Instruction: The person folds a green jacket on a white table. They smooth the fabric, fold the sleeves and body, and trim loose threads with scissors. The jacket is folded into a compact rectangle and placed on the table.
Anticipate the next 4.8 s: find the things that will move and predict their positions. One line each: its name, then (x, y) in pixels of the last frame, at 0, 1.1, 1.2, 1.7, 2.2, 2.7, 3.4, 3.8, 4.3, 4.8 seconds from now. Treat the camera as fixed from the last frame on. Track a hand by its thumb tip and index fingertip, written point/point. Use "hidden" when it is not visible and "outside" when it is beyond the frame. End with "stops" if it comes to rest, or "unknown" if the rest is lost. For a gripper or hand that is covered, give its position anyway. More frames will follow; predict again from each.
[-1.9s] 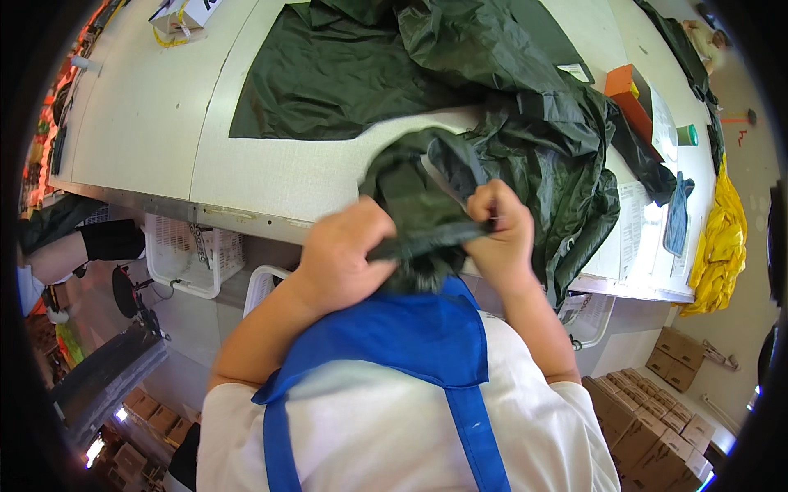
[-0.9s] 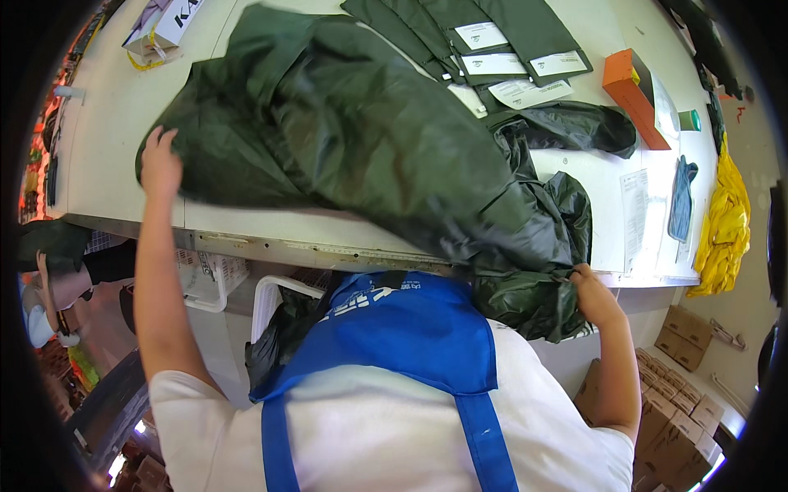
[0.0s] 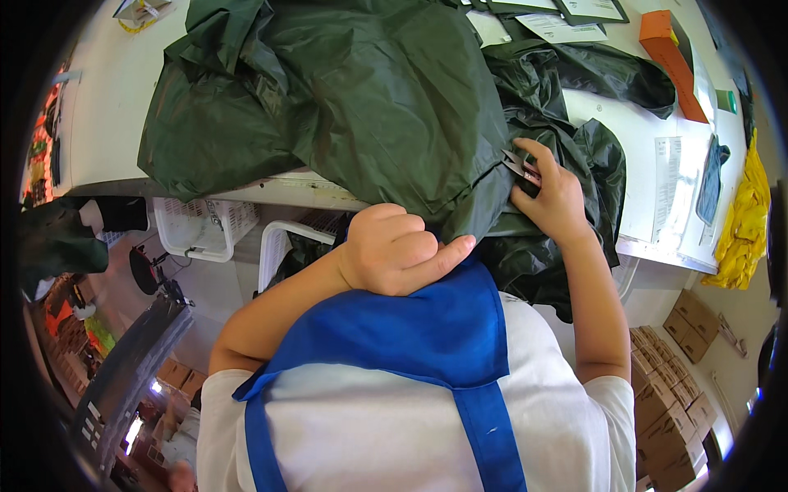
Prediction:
dark green jacket: (376, 117) (406, 82) (412, 79) (426, 82) (416, 80) (400, 122) (412, 101) (417, 38) (411, 96) (400, 78)
small thread scissors: (522, 169) (671, 194) (669, 204) (663, 154) (595, 155) (667, 135) (725, 122) (748, 171) (638, 187) (564, 115)
left hand: (434, 252)/(464, 247) (492, 211)/(511, 169) (489, 215)/(514, 176) (531, 185)/(567, 170) (525, 190)/(560, 177) (398, 68)/(436, 65) (304, 76)/(327, 26) outside (352, 69)/(341, 65) (269, 90)/(288, 63)
right hand: (520, 186)/(520, 147) (632, 157)/(629, 144) (631, 166)/(628, 153) (658, 170)/(647, 150) (601, 168)/(611, 141) (527, 164)/(521, 161) (709, 108)/(693, 93) (740, 151)/(728, 131) (630, 185)/(622, 190) (563, 127)/(564, 111)

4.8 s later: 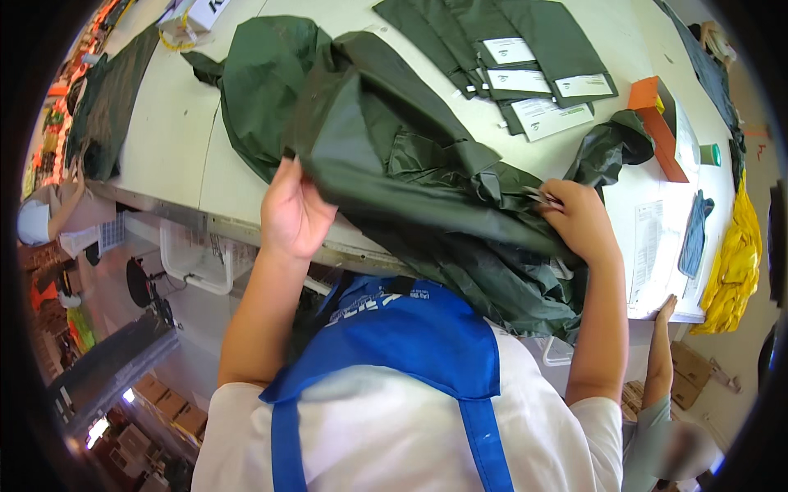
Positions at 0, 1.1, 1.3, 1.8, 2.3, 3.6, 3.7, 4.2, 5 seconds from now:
dark green jacket: (412, 166) (366, 216) (362, 217) (363, 218) (372, 220) (361, 219) (363, 220) (359, 217) (437, 218)
small thread scissors: (545, 199) (488, 174) (450, 204) (451, 285) (462, 205) (513, 214) (502, 230) (494, 220) (583, 185)
left hand: (304, 159)/(323, 138) (346, 255)/(355, 205) (346, 254)/(360, 203) (363, 295)/(364, 205) (346, 298)/(348, 242) (409, 273)/(429, 264) (409, 273)/(430, 266) (404, 269)/(421, 262) (434, 211)/(448, 167)
right hand: (543, 210)/(546, 195) (486, 190)/(453, 166) (458, 216)/(427, 194) (450, 240)/(428, 223) (470, 216)/(437, 188) (514, 237)/(508, 202) (500, 244)/(498, 213) (504, 221)/(509, 195) (597, 143)/(596, 134)

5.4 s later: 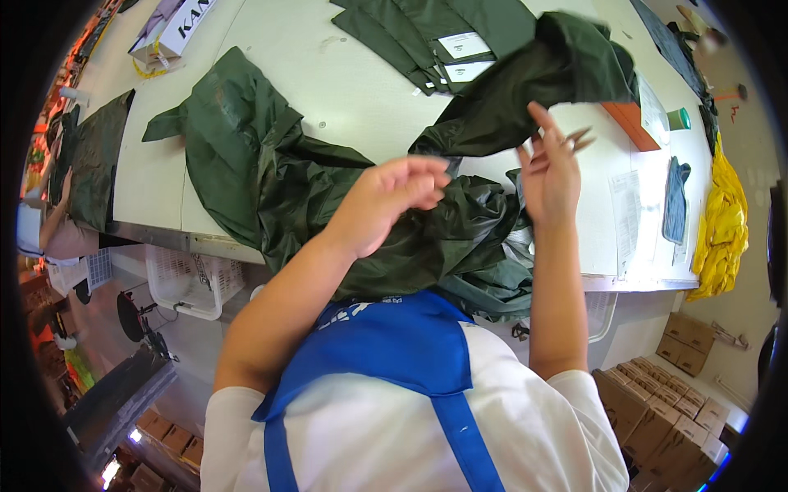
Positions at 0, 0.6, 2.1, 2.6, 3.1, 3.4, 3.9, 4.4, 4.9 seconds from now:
dark green jacket: (412, 228) (320, 184) (320, 191) (333, 200) (363, 167) (366, 164) (267, 163) (238, 161) (269, 140)
small thread scissors: (574, 140) (609, 233) hidden (437, 243) (373, 178) (332, 136) (269, 78) (275, 209) (405, 10)
left hand: (422, 183)/(440, 168) (395, 117)/(461, 112) (411, 226)/(422, 210) (253, 92)/(231, 59) (282, 222)/(269, 206) (223, 166)/(207, 159) (231, 152)/(221, 136) (178, 186)/(206, 162) (192, 174)/(165, 181)
right hand: (551, 130)/(536, 110) (575, 199)/(577, 174) (465, 157)/(488, 160) (440, 252)/(427, 212) (594, 140)/(596, 141) (548, 62)/(549, 55) (254, 101)/(260, 107) (279, 212)/(261, 204) (393, 21)/(388, 23)

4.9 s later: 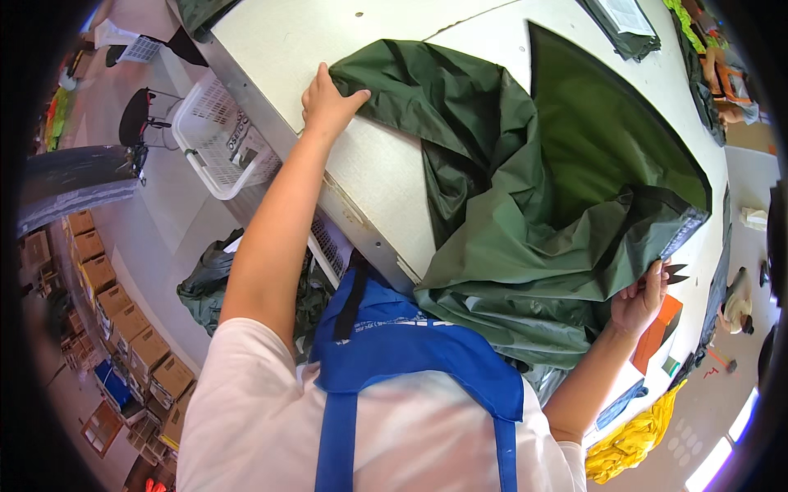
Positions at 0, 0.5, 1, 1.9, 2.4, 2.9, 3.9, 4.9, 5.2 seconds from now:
dark green jacket: (523, 215) (566, 239) (592, 255) (517, 289) (540, 284) (552, 221) (530, 199) (524, 194) (533, 190)
small thread scissors: (670, 274) hidden hidden (676, 384) hidden hidden hidden hidden (596, 242)
left hand: (366, 93)/(326, 63) (477, 236)/(499, 212) (476, 104)/(495, 71) (433, 233)/(441, 217) (449, 214)/(474, 199) outside (478, 273)/(485, 268) (542, 251)/(554, 233) (541, 246)/(546, 224)
right hand: (659, 265)/(657, 260) (731, 316)/(730, 302) unknown

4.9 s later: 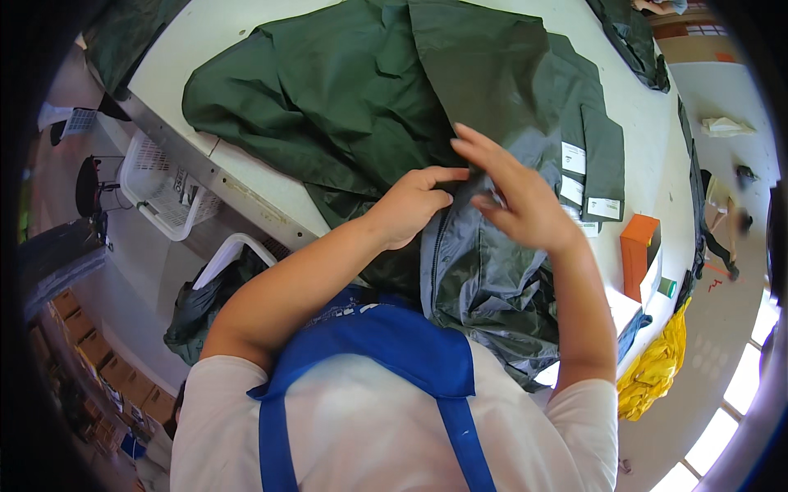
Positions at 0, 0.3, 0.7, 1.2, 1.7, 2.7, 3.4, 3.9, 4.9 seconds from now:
dark green jacket: (412, 141) (419, 134) (414, 143) (442, 173) (393, 168) (404, 186) (419, 195) (417, 194) (478, 266)
small thread scissors: hidden (506, 165) (492, 176) (652, 141) (399, 224) (433, 225) (440, 241) (436, 248) (588, 386)
left hand: (455, 195)/(467, 174) (449, 189)/(444, 164) (461, 198)/(466, 180) (364, 191)/(370, 176) (303, 250)/(310, 238) (385, 242)/(379, 239) (394, 251)/(392, 249) (399, 261)/(400, 256) (227, 159)/(258, 109)
right hand: (482, 211)/(462, 161) (485, 185)/(484, 174) (469, 187)/(464, 176) (643, 135)/(632, 127) (383, 234)/(386, 228) (410, 245)/(407, 238) (424, 258)/(427, 256) (425, 258)/(429, 252) (582, 373)/(579, 373)

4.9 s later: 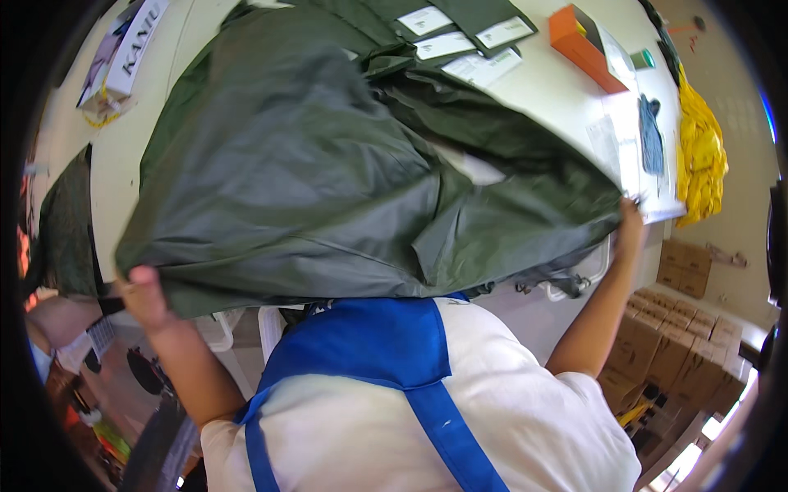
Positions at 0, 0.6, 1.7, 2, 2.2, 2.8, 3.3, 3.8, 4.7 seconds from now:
dark green jacket: (357, 178) (359, 146) (351, 129) (365, 129) (352, 136) (372, 164) (413, 147) (433, 145) (446, 146)
small thread scissors: (637, 202) (481, 184) (328, 142) hidden hidden hidden (560, 217) (558, 200) hidden
left hand: (135, 268)/(141, 228) (199, 156)/(194, 111) (212, 166)/(212, 97) (195, 118)/(187, 98) (143, 99)/(144, 80) (155, 151)/(133, 144) (518, 172)/(515, 110) (499, 178)/(527, 179) (504, 171)/(518, 139)
right hand: (619, 192)/(618, 195) (489, 181)/(492, 172) (308, 155)/(318, 146) (338, 142)/(355, 140) (527, 145)/(535, 154) (547, 176)/(554, 175) (551, 216)/(569, 195) (554, 211)/(561, 203) (595, 181)/(602, 182)

